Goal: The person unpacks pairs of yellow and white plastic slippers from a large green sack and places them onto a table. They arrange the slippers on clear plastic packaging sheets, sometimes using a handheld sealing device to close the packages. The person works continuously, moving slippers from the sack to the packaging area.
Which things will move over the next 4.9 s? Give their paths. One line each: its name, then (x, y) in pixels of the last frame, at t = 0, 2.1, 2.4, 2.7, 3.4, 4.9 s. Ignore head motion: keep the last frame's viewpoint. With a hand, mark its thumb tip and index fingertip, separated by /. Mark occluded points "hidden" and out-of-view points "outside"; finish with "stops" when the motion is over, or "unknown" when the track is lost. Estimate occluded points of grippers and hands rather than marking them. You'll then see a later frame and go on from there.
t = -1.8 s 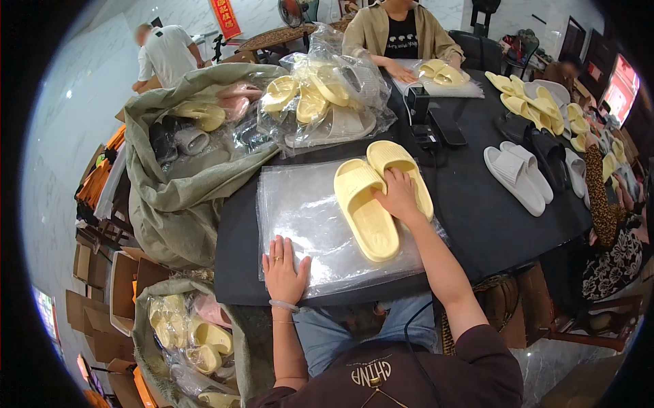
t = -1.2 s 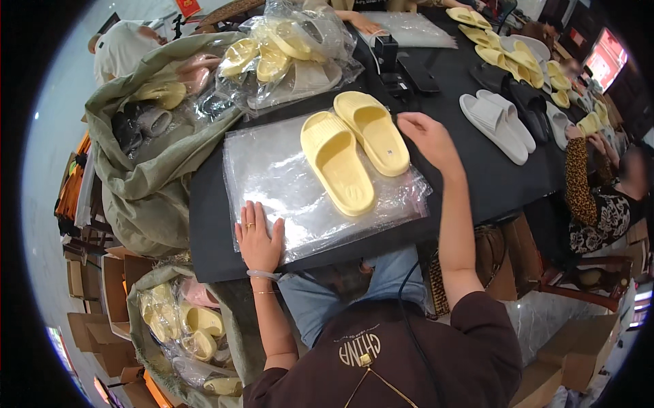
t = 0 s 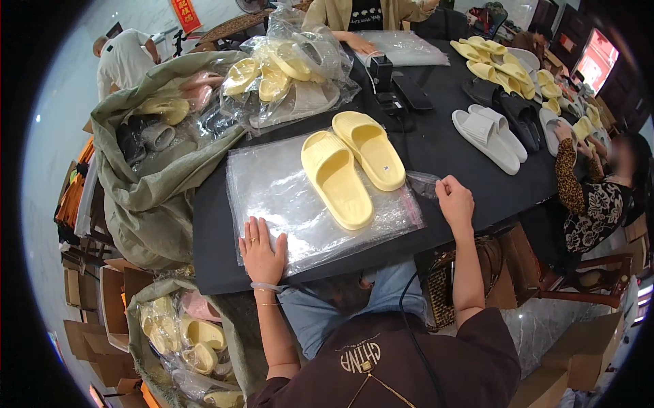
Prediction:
pair of yellow slippers: (353, 167) (353, 167) (353, 167) (353, 167) (353, 167) (378, 128)
torn strip of clear plastic: (423, 185) (507, 278) hidden hidden hidden hidden
right hand: (438, 182)/(444, 189) (509, 278)/(507, 283) (469, 308)/(469, 314) (518, 283)/(519, 284) (510, 214)/(511, 206) (387, 112)/(375, 97)

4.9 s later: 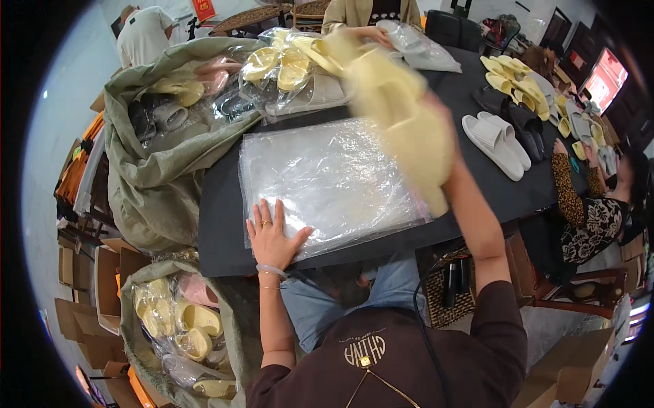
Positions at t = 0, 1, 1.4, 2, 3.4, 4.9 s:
pair of yellow slippers: (401, 120) (330, 197) (340, 191) stops
left hand: (310, 227)/(280, 200) (295, 227)/(275, 204) stops
right hand: (411, 106)/(399, 92) (324, 194)/(320, 174) (363, 182)/(364, 162) (394, 208)/(396, 204) (393, 210)/(390, 204) (406, 206)/(411, 204)

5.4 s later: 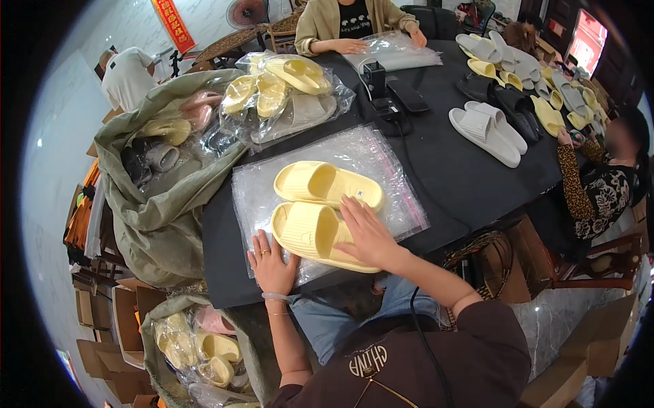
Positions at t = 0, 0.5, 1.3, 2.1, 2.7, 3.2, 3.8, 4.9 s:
pair of yellow slippers: (328, 215) (339, 200) (415, 129) (502, 132) stops
clear plastic bag: (323, 203) (323, 203) (323, 203) (323, 203) (322, 201) (322, 199) (320, 201) (291, 211)
right hand: (339, 243)/(340, 209) (336, 198)/(334, 183) (429, 124)/(425, 112) (423, 161)/(420, 155) (400, 205)/(405, 201) (405, 203)/(406, 177) (407, 193)/(401, 173) (303, 253)/(290, 226)

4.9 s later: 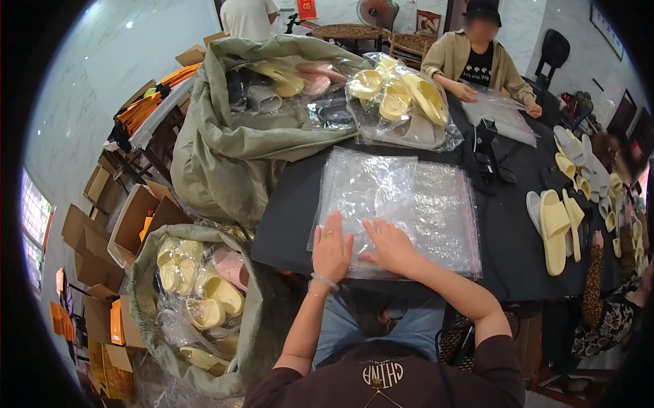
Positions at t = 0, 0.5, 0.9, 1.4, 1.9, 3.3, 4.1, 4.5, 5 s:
clear plastic bag: (368, 209) (449, 178) (547, 369) (530, 353) hidden hidden hidden hidden hidden
pair of yellow slippers: (204, 360) (204, 360) (204, 360) (204, 360) (204, 360) (204, 360) (204, 360) (194, 354) (140, 309)
clear plastic bag: (204, 360) (204, 360) (204, 360) (204, 360) (204, 360) (204, 360) (204, 360) (194, 354) (134, 307)
left hand: (349, 237)/(337, 215) (353, 240)/(345, 223) (338, 235)/(333, 221) (326, 229)/(320, 215) (329, 229)/(324, 217) (341, 227)/(329, 211) (227, 357)/(228, 360) (211, 344)/(208, 350) (144, 303)/(144, 300)
right hand: (366, 250)/(369, 222) (469, 217)/(460, 205) (517, 383)/(520, 380) (525, 364)/(525, 360) (486, 351)/(495, 348) (533, 297)/(535, 288) (512, 235)/(508, 223) (498, 237)/(486, 227) (457, 235)/(459, 207)

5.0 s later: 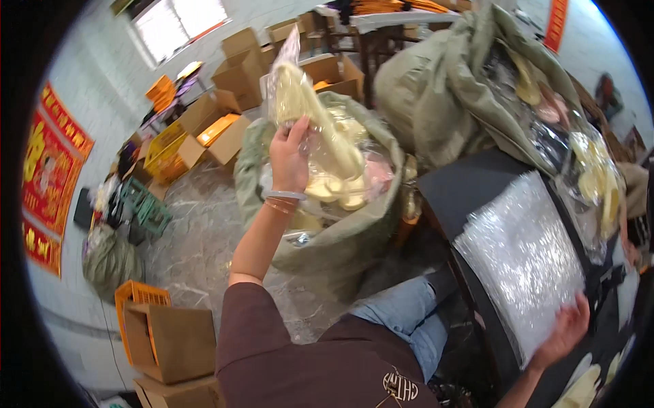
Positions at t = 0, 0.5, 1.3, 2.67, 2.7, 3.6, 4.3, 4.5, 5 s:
pair of yellow slippers: (312, 117) (569, 205) (541, 256) (541, 256) (541, 256) (535, 253) (619, 311) (577, 257) (518, 232)
clear plastic bag: (309, 110) (572, 208) (541, 258) (533, 259) (533, 259) (527, 256) (523, 264) stops
left hand: (301, 123)/(302, 122) (602, 189)/(595, 176) (500, 226)/(502, 201) (475, 222)/(469, 215) (475, 222)/(469, 215) (474, 224)/(478, 209) (480, 224)/(483, 210) (486, 242)/(491, 228) (484, 251)/(489, 238)
right hand: (561, 316)/(580, 298) (560, 279)/(581, 262) (567, 300)/(571, 295) (569, 321)/(566, 324) (568, 322)/(565, 325) (533, 256)/(535, 251) (624, 323)/(627, 320) (589, 271)/(588, 261) (519, 224)/(519, 221)

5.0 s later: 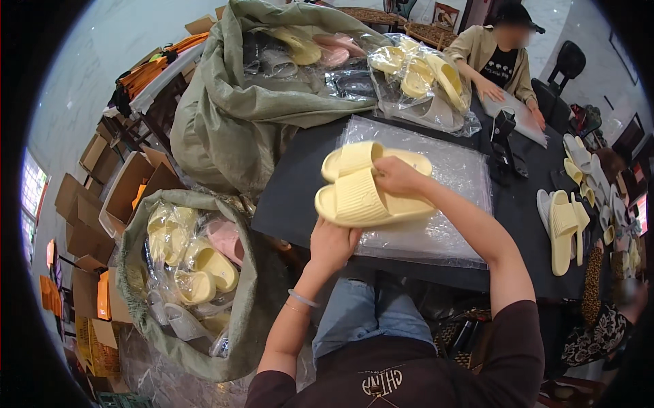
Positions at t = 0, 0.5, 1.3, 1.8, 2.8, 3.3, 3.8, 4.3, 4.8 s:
pair of yellow slippers: (375, 186) (404, 174) (524, 229) (557, 223) (550, 221) stops
bagged pair of white slippers: (184, 322) (184, 322) (184, 322) (184, 322) (184, 322) (184, 322) (184, 322) (182, 319) (149, 289)
left hand: (360, 227)/(354, 213) (356, 227)/(351, 205) (345, 224)/(342, 203) (346, 224)/(344, 203) (349, 226)/(347, 204) (361, 227)/(354, 206) (246, 263)/(237, 253) (187, 327)/(193, 328) (125, 301)/(128, 295)
right hand: (371, 176)/(371, 172) (403, 161)/(410, 163) (533, 220)/(533, 221) (556, 222)/(556, 221) (495, 172)/(496, 155) (400, 193)/(394, 183) (400, 192)/(392, 182) (400, 192)/(392, 183) (392, 194)/(385, 185)

